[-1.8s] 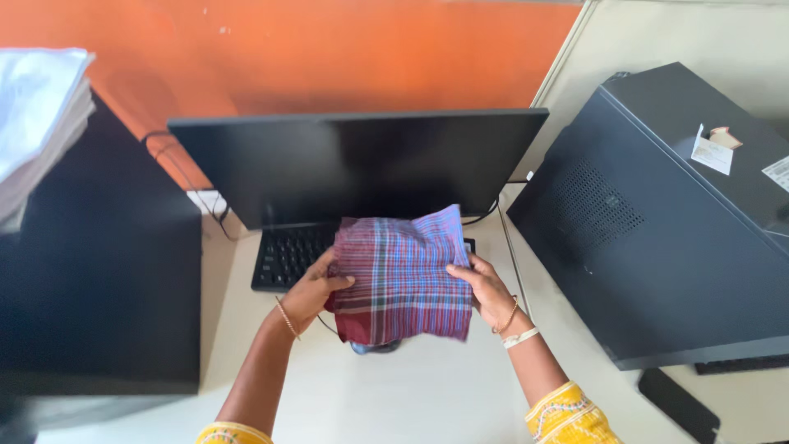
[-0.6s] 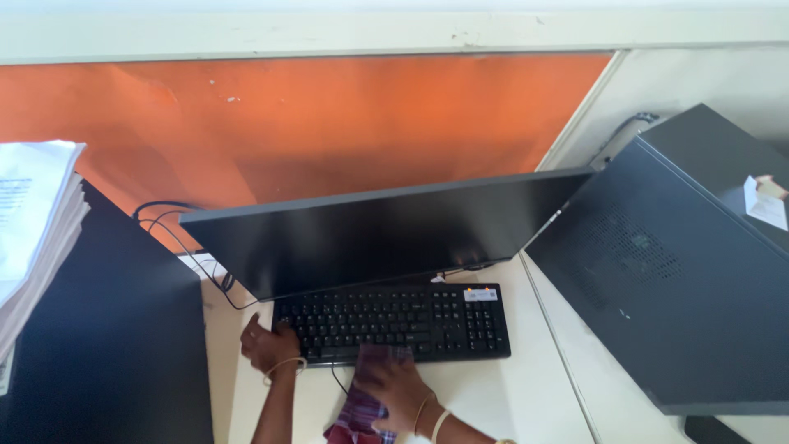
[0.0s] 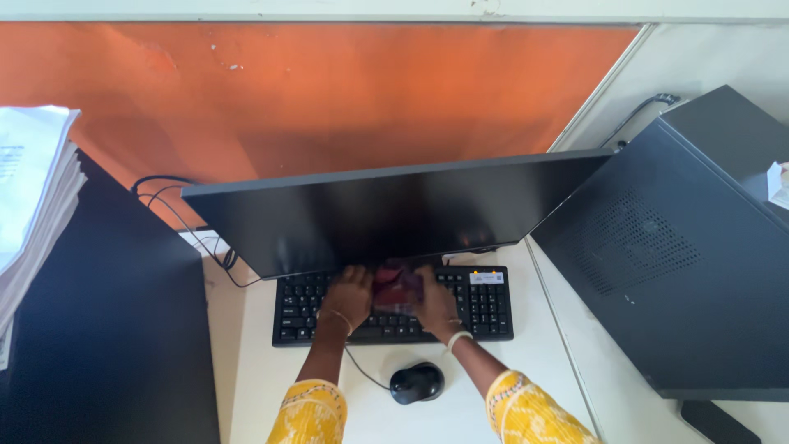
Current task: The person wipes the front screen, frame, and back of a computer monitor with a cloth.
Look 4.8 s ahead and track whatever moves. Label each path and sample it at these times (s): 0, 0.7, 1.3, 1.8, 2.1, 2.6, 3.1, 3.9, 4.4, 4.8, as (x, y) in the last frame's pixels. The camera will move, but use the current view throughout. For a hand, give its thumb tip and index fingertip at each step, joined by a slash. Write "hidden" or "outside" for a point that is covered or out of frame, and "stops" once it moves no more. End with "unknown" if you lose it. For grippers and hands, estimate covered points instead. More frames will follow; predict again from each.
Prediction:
maroon and blue plaid cloth: (397, 289) (404, 307) (404, 345) (391, 354) (398, 346) (427, 328) (476, 329) (485, 333) (420, 338) (442, 333)
black keyboard: (393, 306) (395, 325) (408, 365) (409, 369) (406, 370) (392, 378) (408, 379) (405, 376) (408, 369) (410, 365)
left hand: (365, 293)/(368, 276) (380, 301)/(364, 281) (384, 348)/(377, 318) (341, 345)/(333, 321) (344, 342)/(339, 322) (369, 343)/(363, 337) (336, 331)/(331, 328) (325, 344)/(311, 328) stops
right hand: (410, 292)/(417, 272) (425, 309)/(428, 293) (422, 351)/(428, 330) (389, 374)/(392, 334) (398, 368)/(385, 344) (431, 325)/(429, 308) (476, 330)/(480, 313) (478, 354)/(478, 330) (417, 357)/(411, 330) (445, 350)/(433, 327)

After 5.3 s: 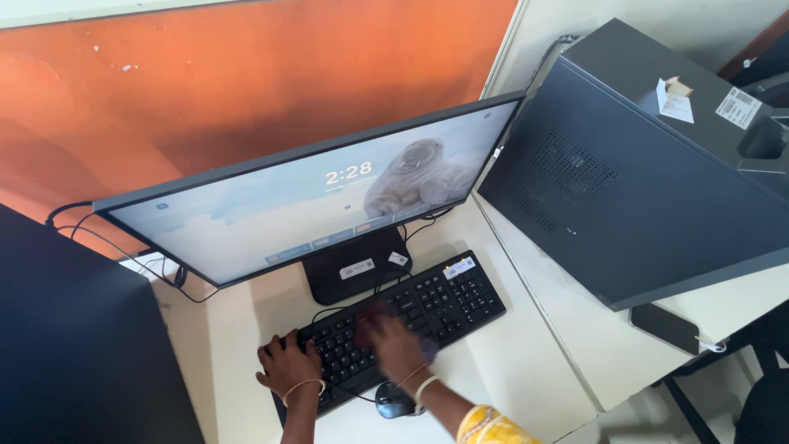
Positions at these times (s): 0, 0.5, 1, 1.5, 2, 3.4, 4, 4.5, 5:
maroon and blue plaid cloth: (372, 324) (440, 281) (365, 321) (475, 272) (342, 339) (361, 300) (380, 304) (403, 296) (368, 314)
left hand: (309, 346)/(294, 334) (307, 348)/(293, 336) (309, 344)/(295, 331) (306, 343)/(297, 330) (300, 345)/(296, 331) (335, 324)/(334, 314) (340, 336)/(325, 312) (338, 340)/(324, 303) (342, 331)/(333, 321)
right hand: (383, 347)/(364, 322) (447, 296)/(437, 280) (374, 343)/(354, 326) (474, 289)/(469, 268) (354, 356)/(341, 344) (376, 316)/(362, 302) (394, 327)/(374, 304) (415, 315)/(399, 300) (392, 330)/(372, 316)

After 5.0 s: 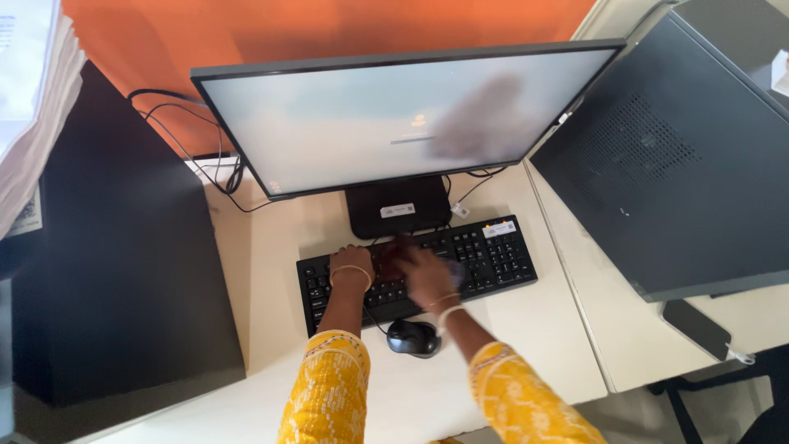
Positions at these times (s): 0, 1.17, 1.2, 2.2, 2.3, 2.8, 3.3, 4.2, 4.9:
maroon and blue plaid cloth: (394, 259) (468, 238) (464, 240) (407, 252) (368, 261) (391, 246) (340, 254) (337, 291) (368, 258)
left hand: (367, 269)/(360, 259) (371, 267)/(366, 262) (371, 267)/(366, 262) (358, 258)/(352, 255) (348, 256)/(343, 256) (326, 256)/(323, 263) (320, 240)/(319, 254) (322, 246)/(320, 256) (368, 290)/(365, 246)
right hand: (414, 279)/(398, 261) (468, 260)/(465, 239) (464, 261)/(461, 240) (411, 268)/(407, 254) (371, 278)/(369, 270) (397, 265)/(391, 249) (355, 271)/(342, 258) (360, 297)/(340, 295) (381, 277)/(380, 253)

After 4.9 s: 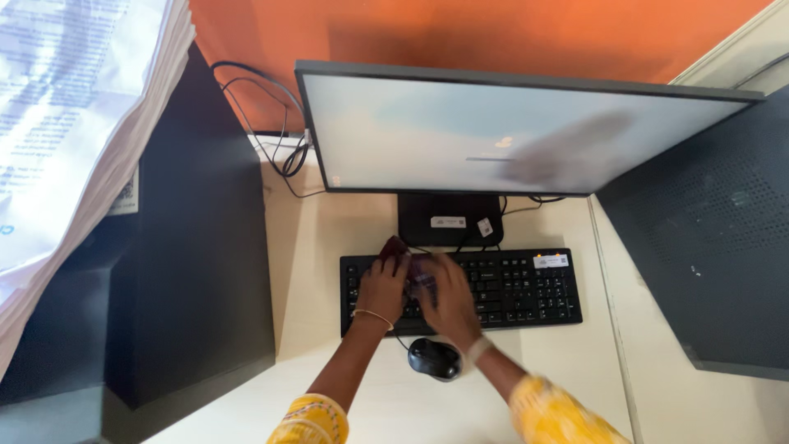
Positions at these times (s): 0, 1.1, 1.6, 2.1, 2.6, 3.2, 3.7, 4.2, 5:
maroon and blue plaid cloth: (412, 265) (460, 258) (463, 260) (437, 266) (421, 260) (433, 258) (453, 253) (480, 259) (369, 266)
black wired mouse: (434, 358) (584, 276) (593, 292) stops
left hand: (404, 297)/(409, 252) (438, 274)/(439, 252) (436, 272)/(441, 254) (424, 266)/(417, 246) (409, 277)/(398, 244) (403, 290)/(401, 248) (405, 295)/(398, 254) (407, 295)/(397, 254) (365, 289)/(353, 258)
right hand: (424, 289)/(427, 264) (568, 285)/(575, 263) (522, 272)/(518, 263) (451, 277)/(449, 254) (436, 285)/(436, 263) (456, 281)/(441, 250) (467, 277)/(460, 244) (493, 282)/(483, 256) (385, 292)/(377, 269)

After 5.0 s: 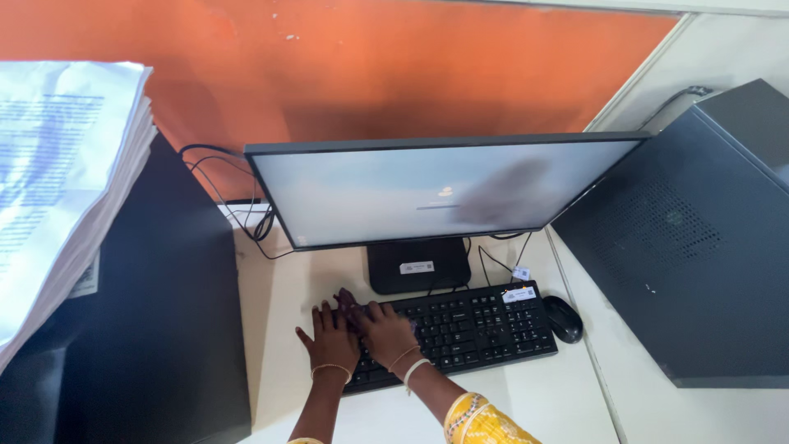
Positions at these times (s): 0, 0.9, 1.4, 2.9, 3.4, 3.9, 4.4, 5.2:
maroon and blue plaid cloth: (353, 311) (427, 301) (390, 310) (474, 294) (507, 285) (515, 307) (494, 330) (486, 319)
left hand: (352, 333)/(338, 304) (340, 339)/(329, 304) (368, 329)/(355, 299) (387, 335)/(361, 302) (382, 331)/(361, 302) (380, 329)/(361, 299) stops
right hand: (370, 334)/(360, 313) (437, 321)/(428, 301) (406, 331)/(389, 312) (487, 311)/(475, 283) (511, 310)/(499, 282) (516, 333)/(508, 304) (497, 356)/(488, 329) (486, 344)/(477, 315)

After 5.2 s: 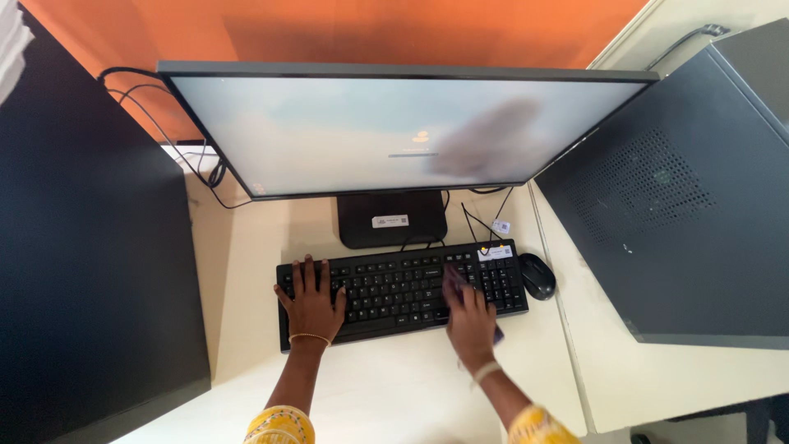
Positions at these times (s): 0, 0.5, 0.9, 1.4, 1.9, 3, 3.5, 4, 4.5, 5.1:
maroon and blue plaid cloth: (456, 289) (460, 296) (411, 273) (410, 275) (378, 284) (352, 333) (372, 337) (440, 304) (471, 304) (497, 303)
left hand: (341, 291)/(324, 263) (340, 288)/(325, 262) (332, 278)/(326, 265) (320, 259)/(320, 275) (304, 244)/(318, 257) (318, 255)/(321, 266) (330, 276)/(318, 257) (330, 275)/(318, 258) (332, 278)/(316, 258) (330, 284)/(314, 259)
right hand: (455, 315)/(447, 284) (456, 325)/(449, 296) (410, 283)/(407, 273) (405, 283)/(404, 273) (370, 293)/(368, 275) (317, 340)/(306, 325) (342, 332)/(334, 320) (431, 316)/(427, 298) (470, 317)/(463, 301) (492, 313)/(485, 299)

